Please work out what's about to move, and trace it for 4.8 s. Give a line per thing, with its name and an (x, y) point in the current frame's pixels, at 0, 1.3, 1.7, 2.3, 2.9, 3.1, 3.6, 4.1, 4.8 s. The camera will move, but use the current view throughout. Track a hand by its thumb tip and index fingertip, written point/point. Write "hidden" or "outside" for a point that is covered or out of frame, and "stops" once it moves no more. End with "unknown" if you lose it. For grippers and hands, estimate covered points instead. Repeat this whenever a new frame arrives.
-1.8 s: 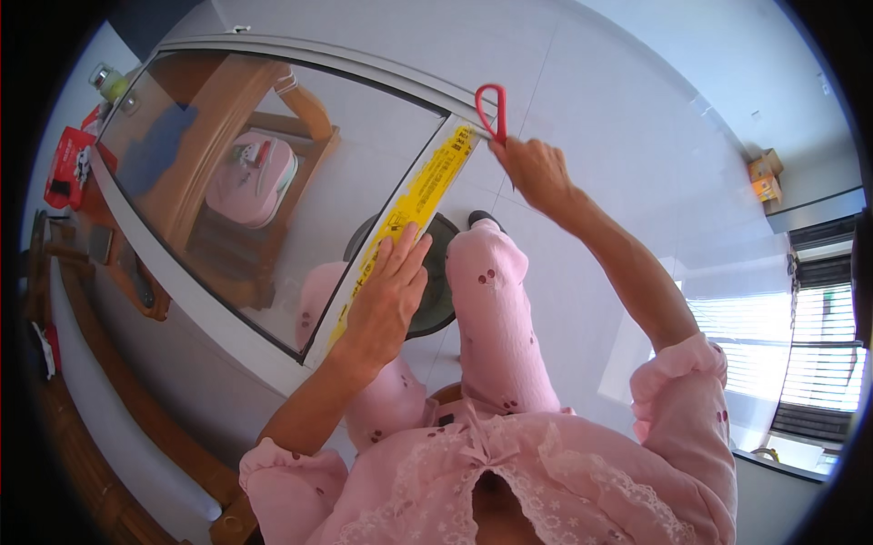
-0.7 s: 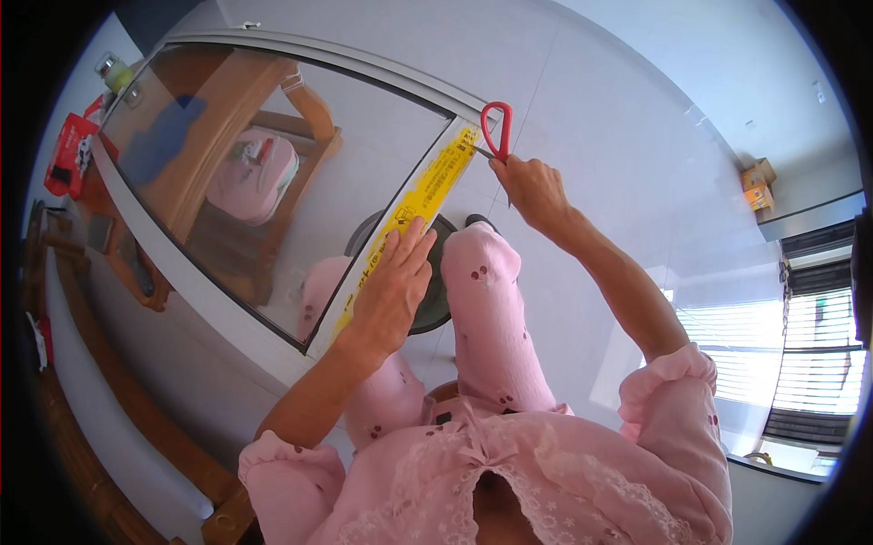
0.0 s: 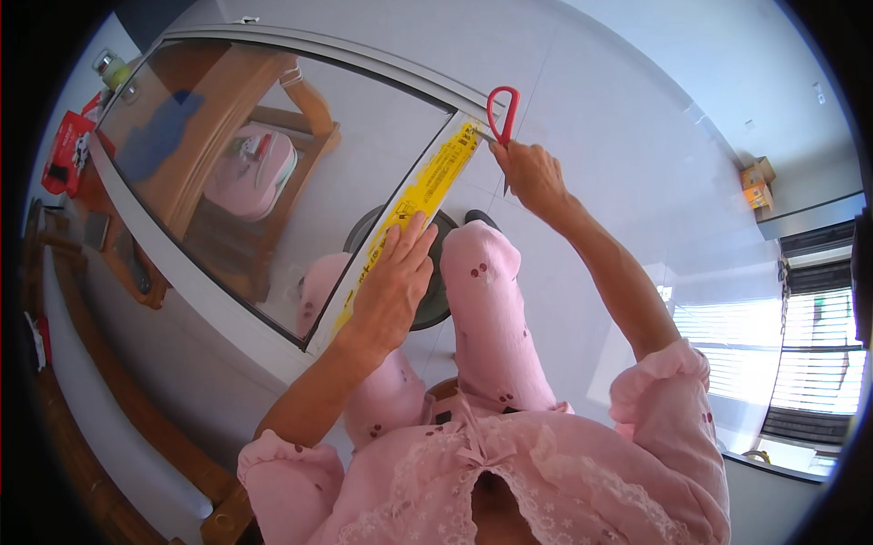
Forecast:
red-handled scissors: (503, 143) (501, 160) (510, 144) (511, 148) (506, 159) (506, 143) (528, 167) (513, 148) (505, 163)
right hand: (489, 151)/(504, 171) (496, 165)/(509, 185) (497, 154)/(513, 174) (497, 151)/(511, 178) (495, 163)/(508, 188) (496, 147)/(511, 176) (519, 169)/(528, 190) (504, 151)/(518, 174) (497, 167)/(512, 181)

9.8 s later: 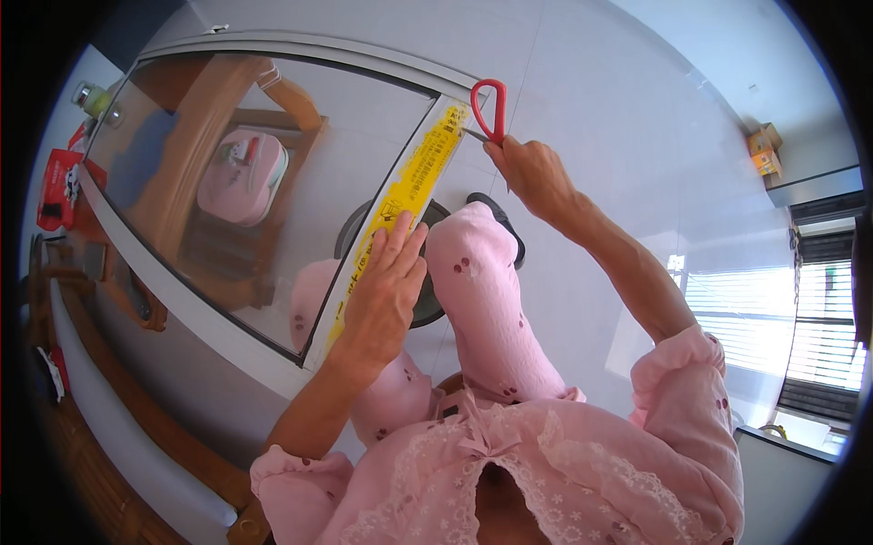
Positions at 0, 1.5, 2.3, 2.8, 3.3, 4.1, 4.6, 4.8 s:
red-handled scissors: (496, 140) (497, 137) (494, 147) (494, 120) (470, 151) (505, 142) (484, 129) (484, 125)
framed glass window panel with yellow label: (251, 178) hidden (241, 189) (243, 187) (235, 191) (232, 169) (252, 151) (252, 147)
right hand: (488, 152)/(506, 160) (488, 148)/(506, 160) (484, 156)/(501, 167) (483, 129)/(502, 145) (465, 155)/(482, 161) (507, 115)/(485, 145) (487, 105)/(462, 130) (490, 100)/(464, 121)

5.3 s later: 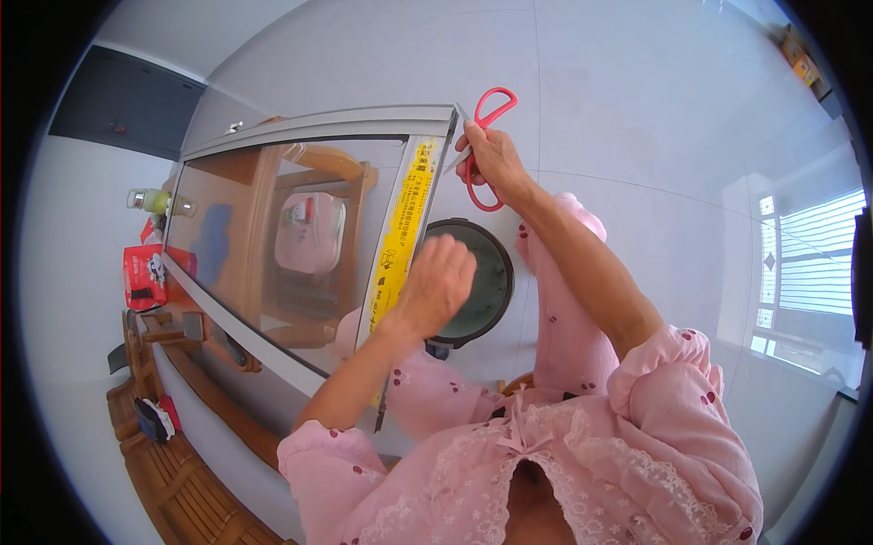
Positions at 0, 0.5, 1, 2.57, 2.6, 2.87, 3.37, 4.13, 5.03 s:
red-handled scissors: (476, 142) (479, 136) (452, 142) (449, 140) (449, 140) (452, 142) (418, 181) (484, 144) (479, 179)
framed glass window panel with yellow label: (282, 241) (289, 222) (294, 178) (289, 179) (289, 179) (289, 177) (284, 176) (289, 231) (284, 261)
left hand: (470, 269)/(463, 266) (441, 157)/(430, 123) (410, 174)/(403, 148) (404, 206)/(412, 177) (404, 206)/(413, 181) (410, 220)/(415, 210) (379, 183)/(379, 178) (470, 315)/(467, 308) (390, 271)/(378, 245)
right hand: (470, 120)/(460, 149) (455, 149)/(460, 147) (447, 125)/(436, 152) (446, 125)/(437, 155) (446, 126)/(438, 155) (448, 127)/(443, 158) (418, 190)/(424, 212) (464, 152)/(466, 167) (466, 164)/(469, 196)

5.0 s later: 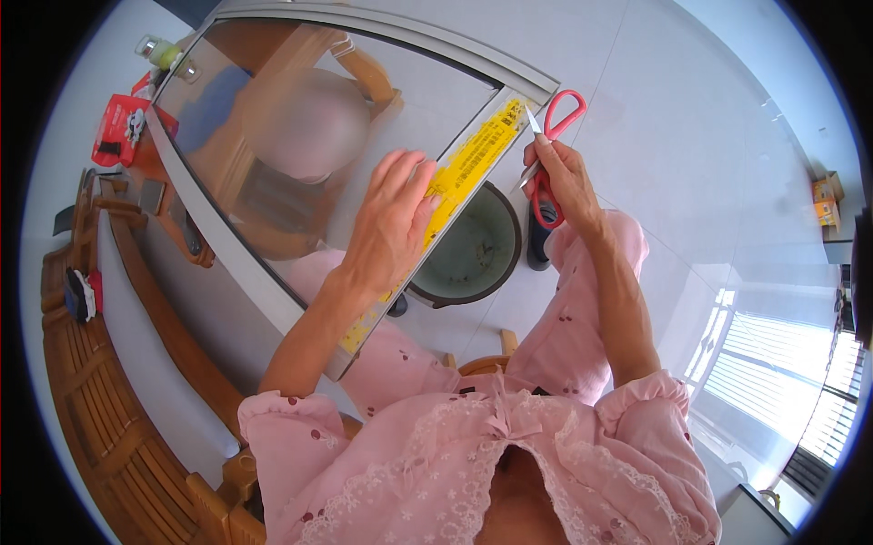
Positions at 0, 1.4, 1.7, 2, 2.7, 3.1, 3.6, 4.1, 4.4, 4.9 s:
red-handled scissors: (546, 153) (478, 153) (443, 155) (441, 146) (481, 153) (476, 173) (472, 184) (476, 175) (473, 180) (478, 164)
framed glass window panel with yellow label: (307, 143) (318, 115) (309, 97) (317, 89) (285, 144) stops
left hand: (430, 200)/(432, 168) (448, 187)/(451, 151) (411, 192)/(408, 158) (416, 182)/(412, 150) (440, 196)/(430, 158) (447, 196)/(434, 158) (443, 194)/(431, 159) (437, 200)/(432, 161) stops
right hand: (542, 134)/(526, 163) (494, 177)/(494, 173) (456, 180)/(462, 173) (458, 175)/(466, 166) (481, 176)/(492, 175) (482, 179)/(504, 182) (471, 193)/(494, 194) (471, 188)/(495, 189) (467, 196)/(491, 193) (471, 189)/(493, 190)

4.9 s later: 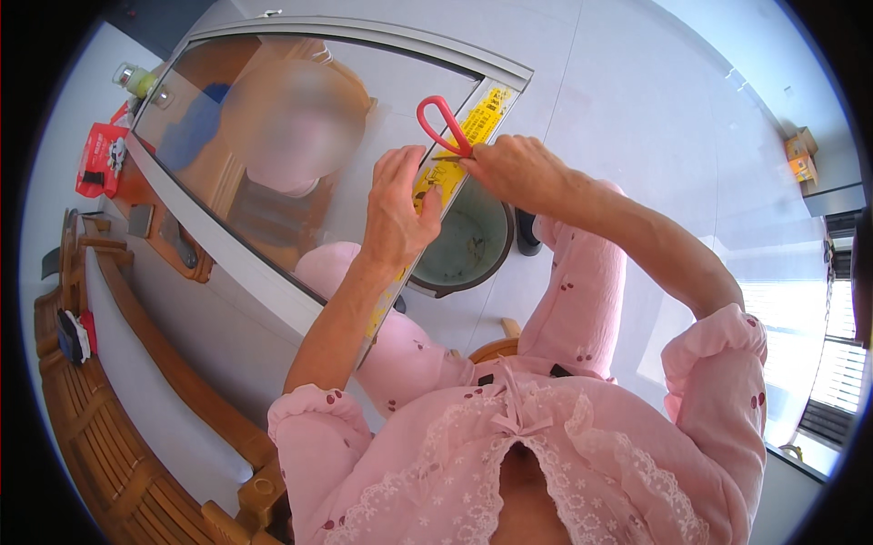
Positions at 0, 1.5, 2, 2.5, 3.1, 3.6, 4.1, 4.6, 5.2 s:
red-handled scissors: (467, 153) (423, 164) (420, 169) (432, 143) (438, 133) (413, 169) (420, 152) (414, 158) (540, 113)
framed glass window panel with yellow label: (285, 150) (299, 106) (306, 102) (310, 103) (309, 102) (308, 101) (306, 104) (304, 118) (295, 148)
left hand: (433, 190)/(420, 150) (398, 186)/(389, 152) (400, 186)/(389, 154) (405, 188)/(395, 156) unknown
right hand: (464, 175)/(483, 176) (447, 177)/(452, 170) (448, 181)/(452, 173) (448, 173)/(450, 169) (454, 168)/(456, 161) (442, 180)/(446, 173) (440, 173)/(444, 168) (438, 185)/(441, 182) (529, 120)/(544, 140)

